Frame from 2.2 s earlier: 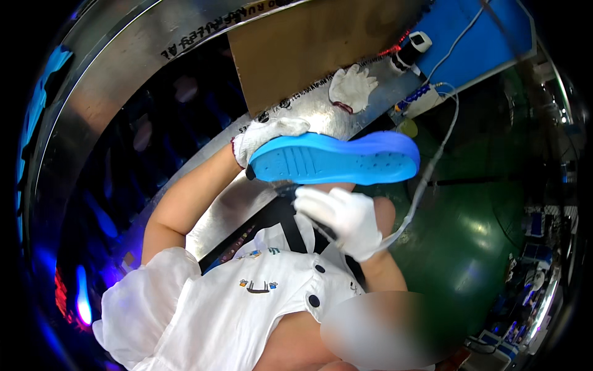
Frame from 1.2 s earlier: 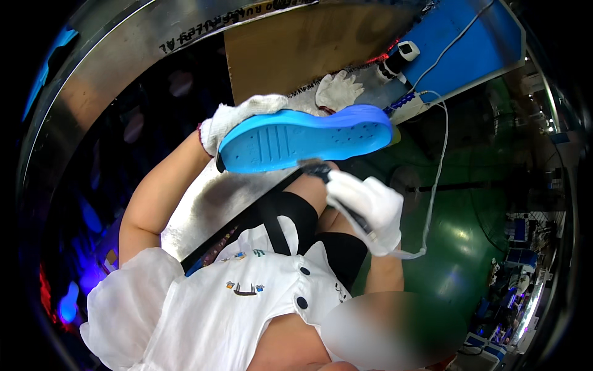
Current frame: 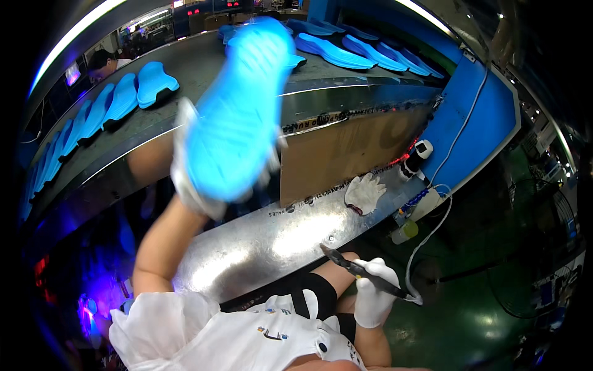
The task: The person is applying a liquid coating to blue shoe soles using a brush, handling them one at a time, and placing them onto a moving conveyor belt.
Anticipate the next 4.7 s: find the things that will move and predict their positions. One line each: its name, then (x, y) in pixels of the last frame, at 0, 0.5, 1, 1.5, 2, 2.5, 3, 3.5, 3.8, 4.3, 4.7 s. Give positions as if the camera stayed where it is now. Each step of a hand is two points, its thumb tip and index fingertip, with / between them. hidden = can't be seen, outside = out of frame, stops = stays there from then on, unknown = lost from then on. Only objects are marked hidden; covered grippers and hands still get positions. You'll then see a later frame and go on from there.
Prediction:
black brush with feed tube: (363, 273) (339, 266) (358, 252) (355, 242) (312, 262) (339, 245) (333, 264) (320, 280) (316, 285) (317, 286) (330, 266)
blue shoe sole: (239, 111) (301, 54) stops
blue shoe sole: (155, 83) (153, 75) (272, 202) (297, 220) (315, 220) (326, 230) (323, 222) (324, 217) (338, 242) (335, 240) (330, 232)
left hand: (179, 102)/(264, 98) (160, 96)/(150, 92) (282, 270)/(283, 264) (280, 215)/(307, 224) (281, 215)/(319, 219) (288, 224)/(328, 230) (285, 212)/(333, 224) (294, 204)/(336, 222) (315, 208)/(332, 224) (324, 206)/(336, 215) (327, 200)/(334, 215)
right hand: (355, 281)/(365, 266) (328, 269)/(334, 259) (350, 250)/(357, 245) (353, 241)/(355, 236) (308, 257)/(310, 252) (330, 248)/(334, 239) (319, 265)/(325, 255) (312, 274)/(317, 264) (313, 286)/(310, 277) (315, 285)/(311, 275) (333, 275)/(328, 265)

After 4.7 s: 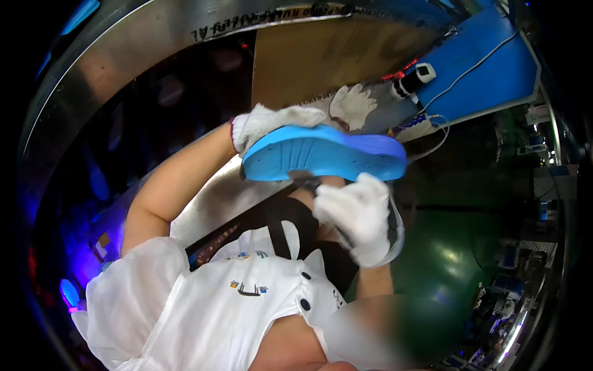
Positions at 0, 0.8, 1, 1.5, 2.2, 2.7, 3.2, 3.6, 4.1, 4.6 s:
black brush with feed tube: (324, 204) (350, 220) (351, 190) (338, 214) (337, 195) (352, 186) (337, 176) (325, 164) (348, 189) (303, 221)
blue shoe sole: (322, 156) (309, 132) (326, 130) outside outside stops
blue shoe sole: hidden hidden hidden hidden hidden (282, 156) (295, 140) (318, 141) (329, 143) (325, 139)
left hand: (326, 118)/(332, 137) (275, 83)/(306, 119) (274, 101)/(323, 127) unknown
right hand: (326, 214)/(323, 204) (338, 211)/(346, 199) (337, 181)/(343, 174) (322, 211)/(330, 200) (326, 195)/(335, 186) (343, 184)/(351, 175) (327, 175)/(335, 170) (321, 163)/(326, 156) (323, 184)/(334, 174) (293, 215)/(298, 208)

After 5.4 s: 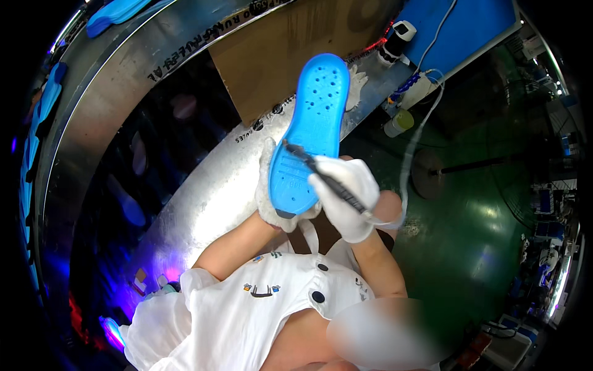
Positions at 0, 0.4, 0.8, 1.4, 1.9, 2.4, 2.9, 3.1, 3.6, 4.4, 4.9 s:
black brush with feed tube: (327, 179) (312, 216) (330, 196) (332, 196) (349, 191) (324, 200) (344, 201) (335, 198) (338, 166) (326, 151) (335, 186)
blue shoe sole: (310, 134) (309, 129) (329, 155) (323, 152) (316, 141) (317, 130) hidden hidden outside stops
blue shoe sole: hidden hidden hidden hidden hidden hidden hidden hidden (81, 104) (271, 136) (304, 135)
left hand: (259, 148)/(310, 149) (263, 132)/(324, 139) (278, 127)/(320, 143) (291, 124)/(312, 146) (281, 111)/(306, 116) (265, 99)/(305, 128) unknown
right hand: (315, 178)/(318, 167) (302, 213)/(303, 204) (316, 211)/(315, 198) (326, 207)/(322, 194) (341, 193)/(336, 178) (318, 210)/(313, 195) (329, 212)/(330, 194) (322, 200)/(322, 190) (325, 170)/(327, 155) (317, 152)/(317, 149) (316, 184)/(320, 172)

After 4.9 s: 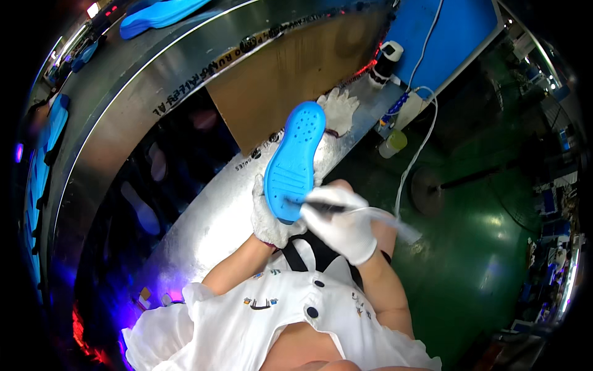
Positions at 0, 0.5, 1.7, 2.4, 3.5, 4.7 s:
black brush with feed tube: (324, 207) (294, 229) (296, 236) (304, 221) (316, 212) (349, 219)
blue shoe sole: (294, 161) (304, 159) (304, 159) (317, 163) (310, 170) (222, 89)
left hand: (253, 177)/(296, 170) (258, 180)/(308, 180) (263, 178)/(311, 176) (259, 164)/(304, 162) (265, 146)/(290, 146) (127, 116)/(216, 91)
right hand: (307, 206)/(309, 195) (294, 217)/(293, 210) (291, 235)/(289, 225) (301, 226)/(298, 213) (315, 215)/(307, 204) (330, 225)/(333, 210)

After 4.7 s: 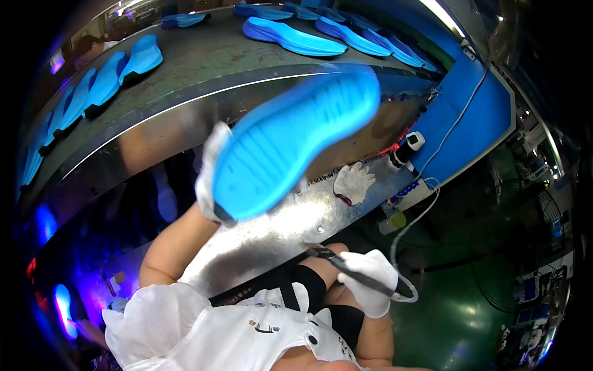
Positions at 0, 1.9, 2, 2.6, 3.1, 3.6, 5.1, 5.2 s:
black brush with feed tube: (354, 273) (312, 258) (322, 256) (356, 251) (344, 243) (339, 236) (327, 264) (337, 259)
blue shoe sole: (292, 139) (220, 46) stops
blue shoe sole: hidden (128, 55) (128, 55) (291, 229) (307, 213) (330, 218) (329, 208) (328, 209)
left hand: (212, 120)/(293, 140) (119, 67)/(118, 64) (130, 92)/(129, 89) (273, 249)/(269, 234) (285, 213)/(316, 225) (286, 222)/(327, 240) (287, 209)/(328, 222) (286, 206)/(327, 220)
right hand: (336, 274)/(344, 262) (303, 262)/(308, 252) (314, 259)/(318, 249) (354, 250)/(357, 245) (341, 241)/(345, 238) (334, 236)/(339, 228) (312, 266)/(318, 257) (321, 259)/(328, 249)

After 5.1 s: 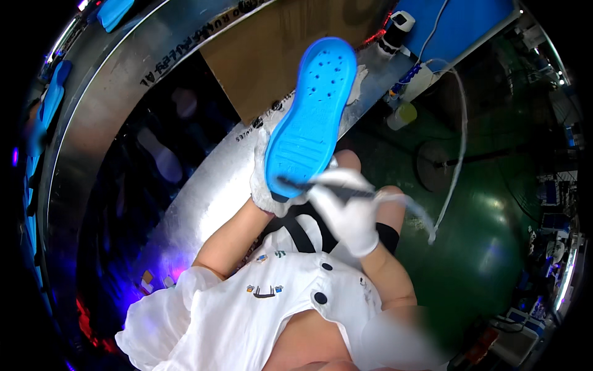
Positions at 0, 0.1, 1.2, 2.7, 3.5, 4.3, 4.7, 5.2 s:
black brush with feed tube: (329, 189) (341, 178) (335, 190) (351, 194) (354, 170) (348, 167) (305, 193) (308, 184)
blue shoe sole: (309, 118) (310, 119) (326, 144) (74, 39) hidden hidden hidden hidden
blue shoe sole: hidden hidden hidden hidden (71, 140) (274, 144) (289, 138) (305, 143)
left hand: (261, 136)/(319, 133) (259, 133)/(317, 131) (288, 114)/(318, 135) unknown
right hand: (311, 197)/(315, 184) (321, 184)/(326, 169) (328, 195)/(326, 181) (340, 200)/(346, 182) (347, 174)/(349, 158) (344, 169)/(346, 163) (301, 192)/(301, 184) (305, 183)/(306, 172)

